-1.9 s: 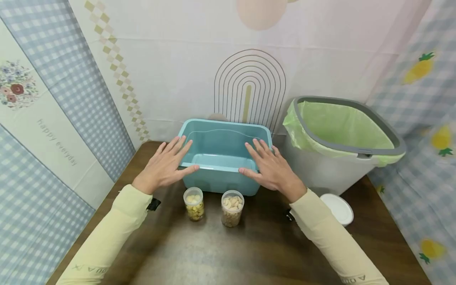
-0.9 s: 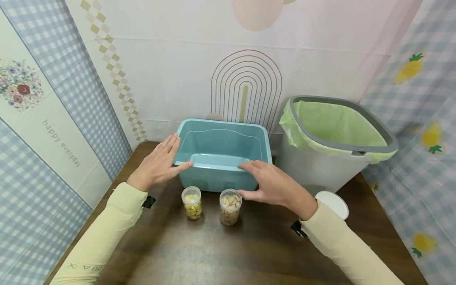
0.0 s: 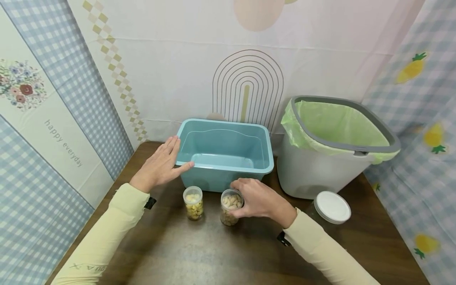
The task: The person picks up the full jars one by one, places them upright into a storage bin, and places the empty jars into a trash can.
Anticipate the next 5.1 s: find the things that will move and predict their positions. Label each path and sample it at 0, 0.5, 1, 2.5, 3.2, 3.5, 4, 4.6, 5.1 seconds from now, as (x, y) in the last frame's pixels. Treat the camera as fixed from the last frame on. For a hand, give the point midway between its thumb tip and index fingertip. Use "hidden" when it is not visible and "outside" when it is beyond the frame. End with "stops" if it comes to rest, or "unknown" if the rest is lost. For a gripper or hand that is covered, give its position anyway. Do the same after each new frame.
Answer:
clear jar of beige nuts: (230, 207) (230, 207) (233, 207) (249, 148) (243, 135) (241, 133) (239, 137) (237, 144) (236, 149)
right hand: (232, 202) (233, 202) (237, 202) (253, 136) (246, 123) (246, 121) (241, 125) (238, 132) (238, 138)

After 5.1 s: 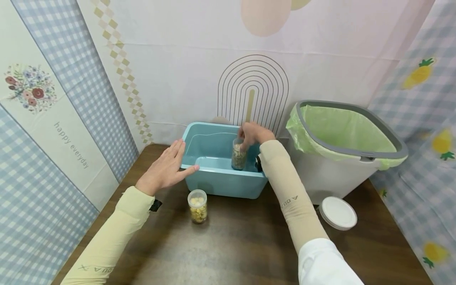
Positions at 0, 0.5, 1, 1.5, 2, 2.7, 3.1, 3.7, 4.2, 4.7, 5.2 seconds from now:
small clear jar of yellow snacks: (198, 207) (198, 207) (198, 207) (198, 207) (198, 207) (198, 207) (193, 210) (196, 212) (209, 212) (230, 199) (245, 185)
right hand: (241, 144) (240, 147) (238, 143) (231, 144) (213, 167) (193, 200) (190, 206) (193, 208) (206, 208) (230, 194) (247, 178)

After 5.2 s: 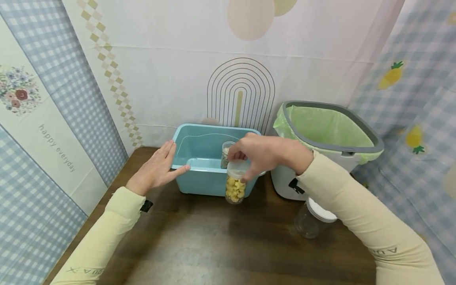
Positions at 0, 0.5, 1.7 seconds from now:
small clear jar of yellow snacks: (237, 183) (236, 158) (219, 139)
right hand: (238, 174) (239, 149) (220, 131)

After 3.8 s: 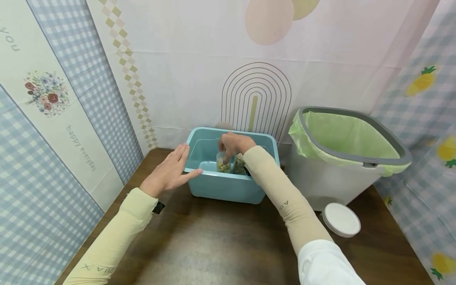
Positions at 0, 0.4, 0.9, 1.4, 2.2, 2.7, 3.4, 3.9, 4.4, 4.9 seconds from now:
small clear jar of yellow snacks: (223, 162) (226, 179) stops
right hand: (223, 158) (222, 153) (228, 145) (242, 145) (310, 132) (375, 147) (408, 157) (408, 162) (408, 162) unknown

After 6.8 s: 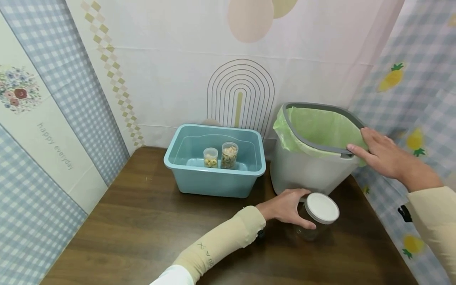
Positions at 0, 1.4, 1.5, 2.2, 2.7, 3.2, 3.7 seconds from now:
empty clear jar with white lid: (316, 216) (297, 212) (294, 212) (282, 200) (283, 166) (298, 112) (322, 84)
left hand: (315, 209) (299, 206) (296, 206) (285, 193) (286, 159) (302, 105) (326, 76)

